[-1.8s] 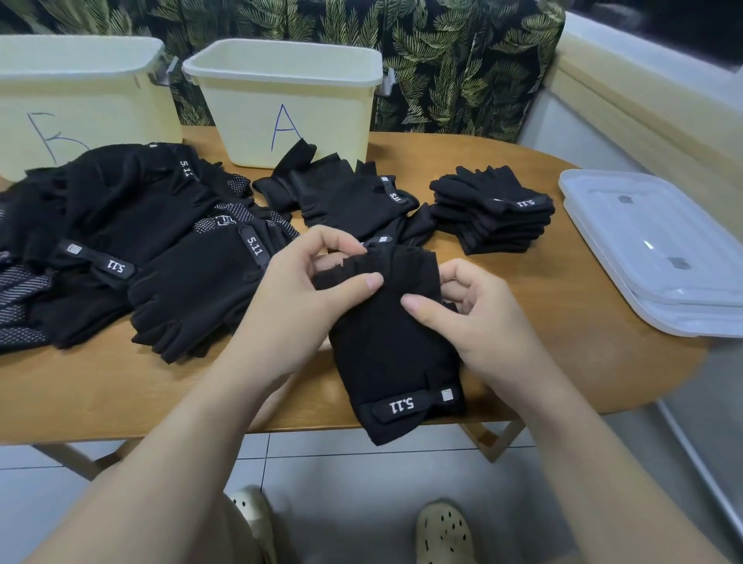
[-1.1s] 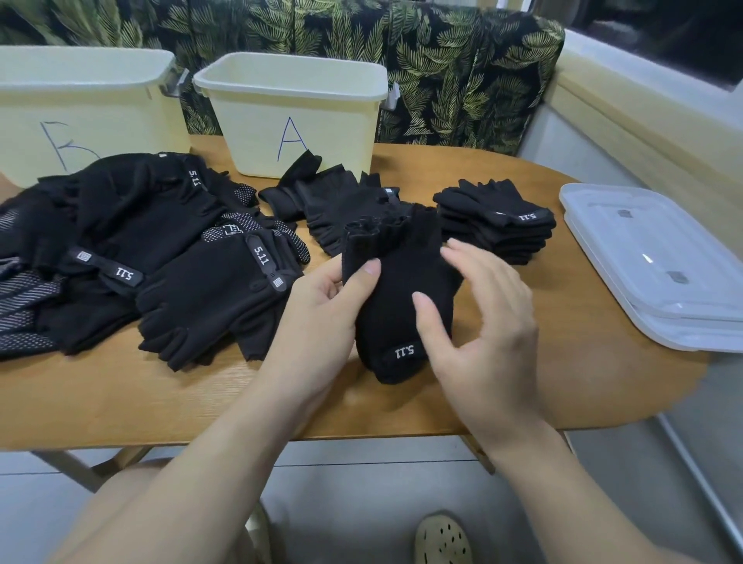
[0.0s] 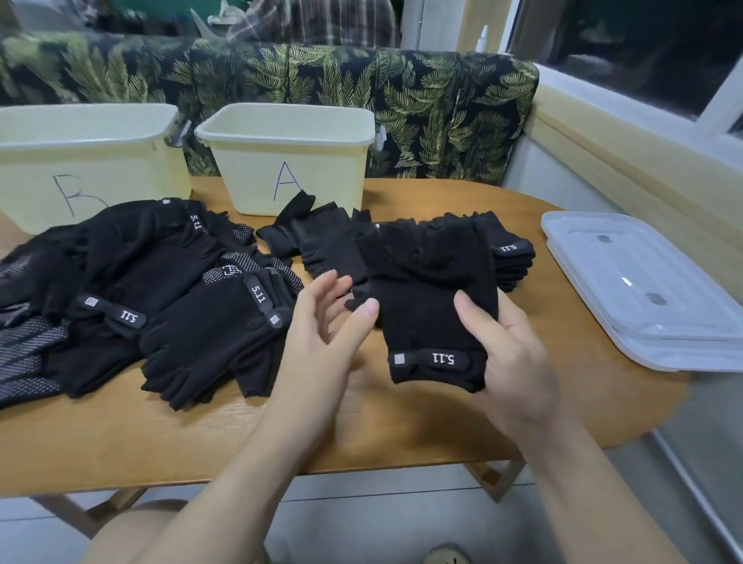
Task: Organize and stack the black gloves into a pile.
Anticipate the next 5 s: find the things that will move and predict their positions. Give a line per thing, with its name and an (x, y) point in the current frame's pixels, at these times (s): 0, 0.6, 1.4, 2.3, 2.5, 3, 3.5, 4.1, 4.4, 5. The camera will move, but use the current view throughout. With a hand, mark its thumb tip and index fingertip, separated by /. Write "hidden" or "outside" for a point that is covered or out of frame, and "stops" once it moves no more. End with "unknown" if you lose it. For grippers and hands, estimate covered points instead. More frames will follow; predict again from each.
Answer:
pair of black fingerless gloves: (432, 300) (441, 305) (480, 194) (490, 212) (491, 215) (486, 223) stops
left hand: (384, 305)/(348, 272) (416, 280)/(415, 263) (461, 159)/(467, 159) (470, 178)/(465, 194) (466, 181)/(454, 206) (460, 183)/(447, 198) (476, 235)/(476, 221) (484, 235)/(475, 214) (391, 306)/(391, 287) (248, 354)/(241, 320)
right hand: (451, 296)/(423, 272) (469, 289)/(438, 272) (505, 223)/(521, 190) (534, 213)/(531, 206) (541, 211)/(540, 202) (539, 213)/(540, 212) (489, 246)/(488, 219) (497, 245)/(500, 225) (426, 255)/(425, 238) (277, 325)/(271, 287)

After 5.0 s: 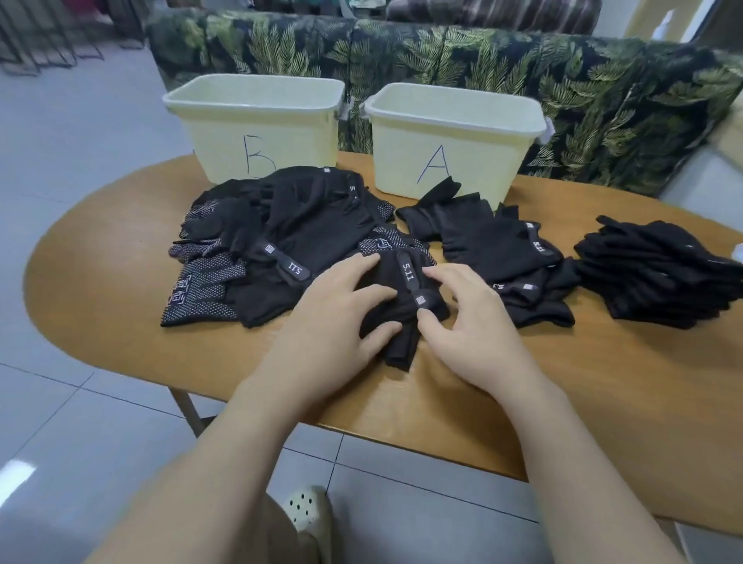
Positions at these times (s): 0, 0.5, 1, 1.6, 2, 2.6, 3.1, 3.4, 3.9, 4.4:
black fingerless glove: (389, 297) (395, 296) (463, 291) (534, 356) (541, 383) (542, 396) (537, 394) (535, 395) (488, 389) (488, 389)
left hand: (393, 329)/(389, 295) (388, 297)/(390, 295) (440, 349)/(430, 260) (488, 325)/(467, 332) (488, 350)/(473, 325) (519, 409)/(530, 358) (517, 411)/(506, 334) (518, 410)/(508, 337) (375, 291)/(368, 251) (362, 292)/(360, 267)
right hand: (424, 308)/(422, 269) (424, 306)/(412, 279) (509, 274)/(493, 265) (577, 353)/(565, 343) (578, 346)/(562, 353) (545, 394)/(528, 354) (545, 393)/(528, 343) (533, 370)/(525, 330) (452, 318)/(448, 288) (418, 291)/(438, 252)

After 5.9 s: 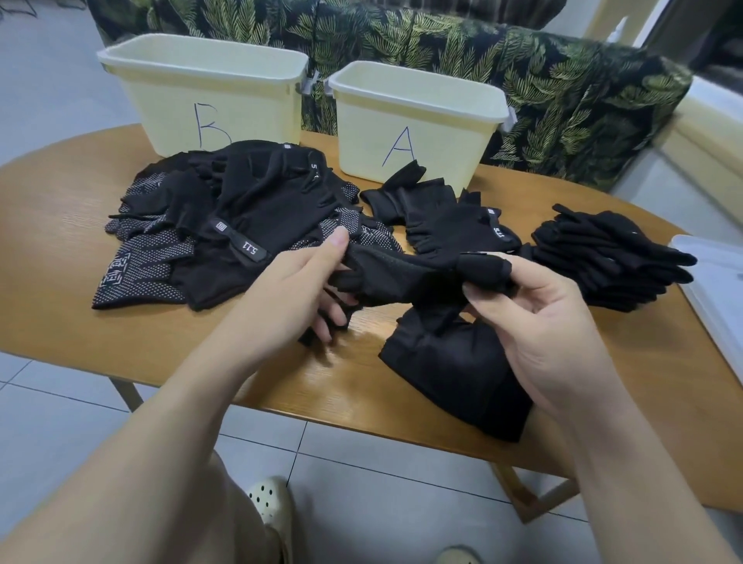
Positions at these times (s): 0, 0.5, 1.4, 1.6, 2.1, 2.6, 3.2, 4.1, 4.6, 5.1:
black fingerless glove: (418, 279) (429, 308) (463, 360) (471, 361) (475, 359) (500, 371) (484, 370) (503, 378) (570, 382) (591, 386)
left hand: (349, 224)/(358, 280) (403, 286)/(397, 274) (432, 305)/(424, 301) (436, 308)/(422, 302) (438, 308)/(433, 298) (493, 353)/(484, 316) (492, 387)/(474, 311) (459, 386)/(458, 351) (527, 436)/(532, 407) (564, 443)/(569, 416)
right hand: (470, 286)/(456, 260) (479, 322)/(486, 259) (516, 368)/(513, 322) (522, 368)/(518, 322) (526, 363)/(516, 319) (523, 364)/(515, 341) (503, 375)/(490, 333) (553, 393)/(508, 342) (619, 361)/(595, 330) (600, 369)/(585, 344)

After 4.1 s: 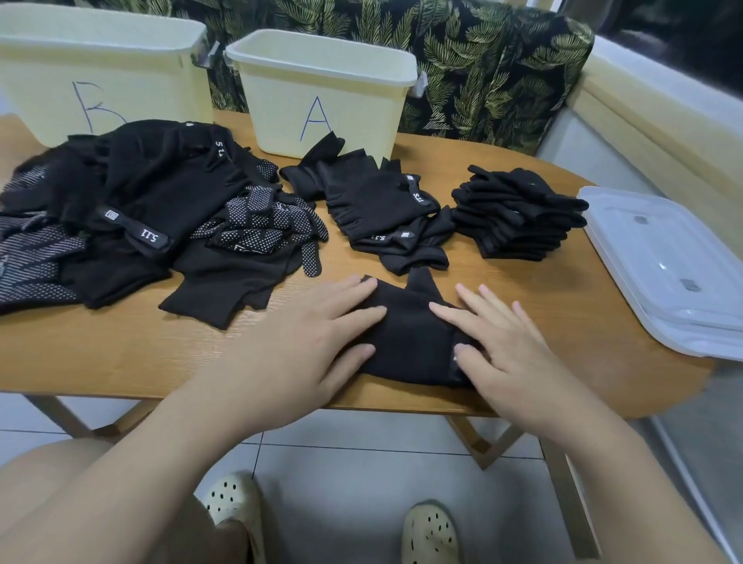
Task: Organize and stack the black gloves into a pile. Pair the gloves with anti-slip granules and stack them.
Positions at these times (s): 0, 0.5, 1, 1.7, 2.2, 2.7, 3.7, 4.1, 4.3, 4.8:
black fingerless glove: (412, 331) (477, 328) (501, 329) (511, 309) (527, 306) stops
black glove with white grip dots: (261, 221) (261, 221) (261, 221) (261, 221) (261, 221) (261, 221) (257, 228) (276, 217) (322, 260) (369, 279)
left hand: (373, 346)/(377, 314) (440, 383)/(449, 357) (471, 383)/(480, 359) (449, 345)/(448, 326) (286, 247)/(282, 216) (245, 253)/(239, 211) (222, 218)/(220, 208) (221, 202)/(228, 194) (258, 205)/(277, 213) (344, 252)/(344, 189)
right hand: (463, 340)/(425, 299) (526, 304)/(505, 279) (510, 314)/(498, 293) (518, 287)/(495, 270) (394, 261)/(377, 254) (301, 260)/(294, 235) (270, 214)/(285, 208) (297, 200)/(283, 181) (346, 236)/(334, 219) (414, 261)/(409, 239)

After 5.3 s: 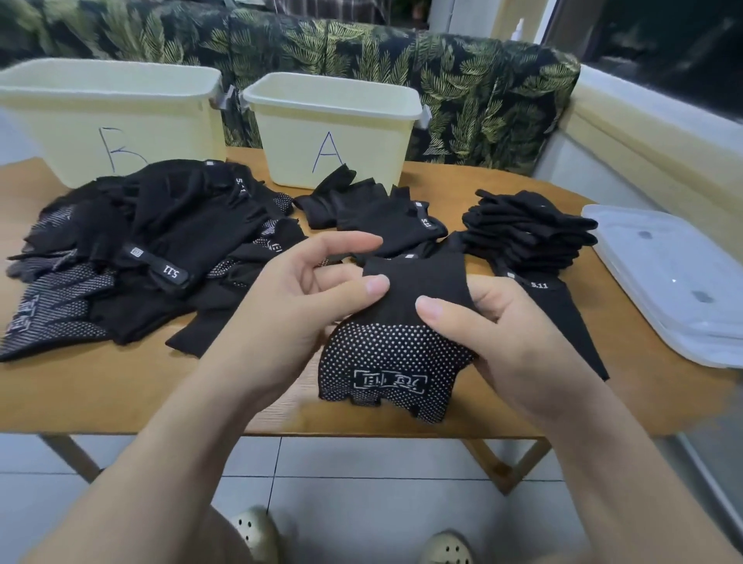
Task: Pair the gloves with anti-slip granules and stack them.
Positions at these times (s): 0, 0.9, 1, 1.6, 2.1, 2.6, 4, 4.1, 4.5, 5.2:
black glove with white grip dots: (397, 343) (368, 359) (372, 357) (371, 364) (378, 366) (331, 371) stops
black glove with white grip dots: (250, 258) (250, 258) (250, 258) (250, 258) (250, 258) (267, 262) (331, 225) (345, 225) (365, 275) (359, 277)
left hand: (380, 285)/(387, 244) (358, 303)/(339, 312) (358, 301)/(350, 295) (381, 396)/(383, 312) (379, 387)/(378, 357) (263, 259)/(257, 227) (277, 220)/(285, 217) (265, 211)/(294, 216) (339, 257)/(364, 278) (333, 258)/(348, 247)
right hand: (416, 307)/(385, 288) (394, 309)/(422, 330) (400, 304)/(439, 326) (409, 319)/(408, 307) (402, 318)/(398, 311) (370, 320)/(368, 305) (369, 242)/(358, 233) (391, 230)/(377, 232) (391, 232)/(383, 244) (392, 243)/(393, 245)

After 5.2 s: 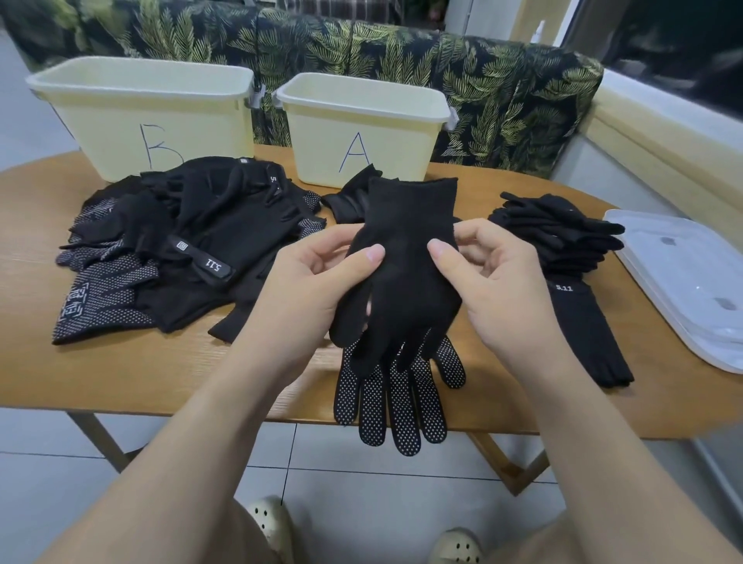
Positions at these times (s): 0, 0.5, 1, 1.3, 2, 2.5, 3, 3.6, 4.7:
black glove with white grip dots: (406, 273) (410, 287) (432, 287) (431, 311) (412, 351) (414, 353) (417, 361) (392, 371) (392, 371)
black glove with white grip dots: hidden hidden hidden hidden (314, 283) (314, 283) (314, 283) (314, 283) (301, 237)
left hand: (376, 254)/(390, 244) (394, 267)/(420, 237) (381, 256)/(396, 242) (397, 270)/(405, 291) (385, 324)/(374, 310) (367, 333)/(364, 320) (420, 372)/(409, 307) (295, 317)/(321, 268) (287, 241)/(296, 250)
right hand: (431, 241)/(430, 244) (432, 230)/(400, 249) (453, 240)/(429, 239) (456, 250)/(426, 251) (437, 292)/(438, 308) (437, 292)/(448, 290) (420, 323)/(414, 287) (418, 313)/(410, 293) (326, 242)/(313, 236)

